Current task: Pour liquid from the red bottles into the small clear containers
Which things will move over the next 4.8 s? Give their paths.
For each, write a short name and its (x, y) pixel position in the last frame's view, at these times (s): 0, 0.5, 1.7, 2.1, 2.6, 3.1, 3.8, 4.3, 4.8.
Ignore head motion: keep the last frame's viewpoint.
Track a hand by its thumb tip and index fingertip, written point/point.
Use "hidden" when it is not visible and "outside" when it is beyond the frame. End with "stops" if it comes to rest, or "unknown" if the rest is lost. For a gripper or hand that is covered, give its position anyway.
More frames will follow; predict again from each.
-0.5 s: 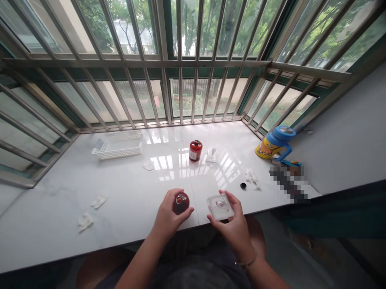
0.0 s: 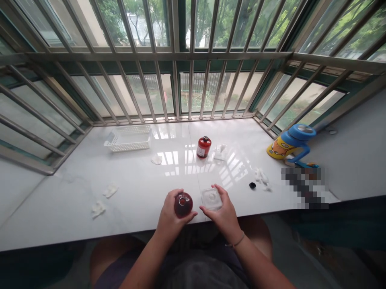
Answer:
red bottle: (183, 205) (185, 204) (192, 206) stops
left hand: (193, 211)/(182, 192) (195, 220)/(185, 188) (194, 216)/(195, 196) (196, 215)/(198, 197) (196, 215)/(196, 195) (195, 215)/(195, 195) stops
right hand: (203, 206)/(215, 186) (204, 209)/(215, 185) (211, 212)/(211, 189) (210, 211)/(207, 187) (210, 210)/(202, 187) (211, 209)/(201, 187) (210, 207)/(198, 186) (211, 206)/(199, 186) (212, 204)/(198, 186)

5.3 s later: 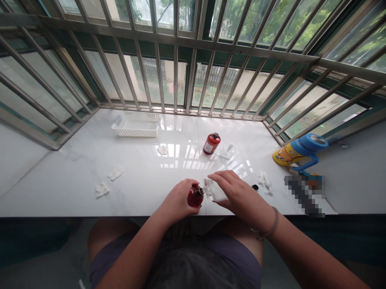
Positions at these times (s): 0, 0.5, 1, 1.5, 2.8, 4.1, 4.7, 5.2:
right hand: (221, 196)/(207, 178) (225, 195)/(207, 178) (223, 194)/(207, 177) (223, 191)/(208, 176) (224, 184)/(209, 174) (226, 182)/(208, 175) (225, 182)/(208, 174) (223, 181)/(206, 175)

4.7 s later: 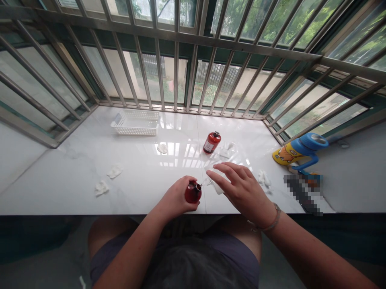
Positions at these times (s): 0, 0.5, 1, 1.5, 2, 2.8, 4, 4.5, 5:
clear square container: (217, 182) (216, 182) (215, 181) (214, 181) (212, 180) (208, 180) (205, 180) stops
right hand: (225, 180)/(209, 173) (223, 180)/(206, 174) (222, 180)/(204, 174) (218, 181)/(202, 176) (217, 183)/(201, 177) (213, 183)/(198, 179) stops

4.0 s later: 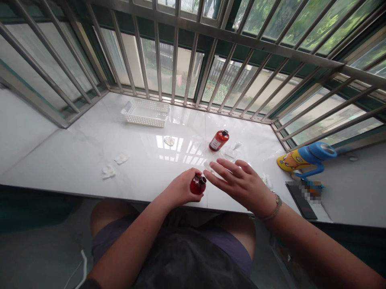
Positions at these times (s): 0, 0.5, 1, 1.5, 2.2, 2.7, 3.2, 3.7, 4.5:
clear square container: (215, 173) (215, 173) (215, 173) (216, 175) (231, 187) stops
red bottle: (197, 185) (197, 185) (198, 184) (198, 184) (166, 173) (158, 170) (133, 168) (128, 171) (188, 212)
left hand: (201, 195)/(202, 177) (202, 195)/(202, 178) (202, 194)/(202, 178) (202, 197)/(202, 175) (178, 178)/(167, 161) (170, 172)/(156, 157) (150, 166)/(129, 153) (142, 169)/(123, 159) (169, 193)/(163, 173)
right hand: (221, 178)/(206, 175) (220, 178)/(205, 174) (220, 178)/(206, 174) (220, 177)/(209, 167) (226, 190)/(235, 179) (231, 191)/(241, 177) (271, 185)/(270, 182) (216, 188)/(211, 182) (178, 227)/(184, 198)

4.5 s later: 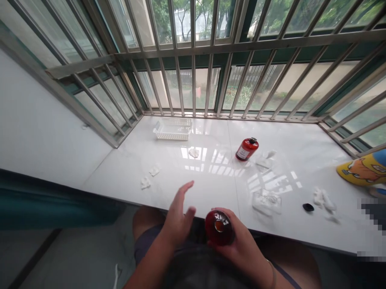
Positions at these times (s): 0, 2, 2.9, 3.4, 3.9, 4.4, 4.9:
red bottle: (220, 228) (242, 251) (209, 194) (209, 193) (209, 193) (214, 193) (215, 194)
black bottle cap: (308, 208) (308, 208) (308, 208) (309, 204) (311, 200) (228, 194) (222, 192)
left hand: (198, 206)/(191, 185) (149, 175)/(146, 176) (227, 202)/(220, 180) (225, 197)/(221, 184) (226, 197)/(221, 185) (230, 201)/(224, 184) (229, 201)/(224, 186)
right hand: (210, 243)/(213, 212) (236, 257)/(243, 227) (208, 208)/(215, 183) (306, 206)/(310, 199) (309, 200)/(311, 195) (233, 201)/(230, 188) (227, 198)/(221, 186)

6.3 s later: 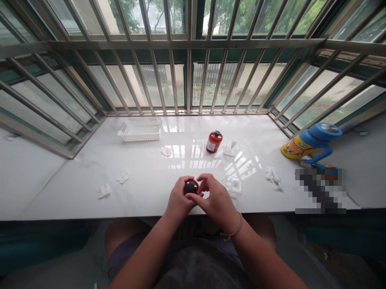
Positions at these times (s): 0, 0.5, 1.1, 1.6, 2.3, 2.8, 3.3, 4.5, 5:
clear square container: (233, 186) (233, 186) (233, 186) (233, 186) (233, 186) (233, 186) (235, 186) (219, 196) (204, 200)
red bottle: (191, 189) (191, 189) (189, 190) (198, 176) (225, 154) stops
black bottle cap: (190, 186) (191, 186) (189, 186) (200, 168) (230, 146) stops
white pump dispenser top: (276, 178) (276, 178) (276, 178) (276, 178) (279, 180) (280, 181) (268, 186) (234, 190) (212, 200)
left hand: (199, 194)/(193, 179) (200, 194)/(193, 179) (194, 192)/(192, 179) (194, 208)/(187, 190) (194, 224)/(197, 227) (217, 212)/(222, 207) (240, 198)/(237, 172) (225, 204)/(222, 185) (207, 204)/(208, 190)
right hand: (190, 195)/(197, 182) (199, 190)/(205, 188) (191, 190)/(195, 196) (202, 171)/(203, 176) (272, 171)/(278, 168) (275, 180)/(280, 177) (260, 188)/(260, 180) (231, 191)/(231, 184) (213, 205)/(208, 187)

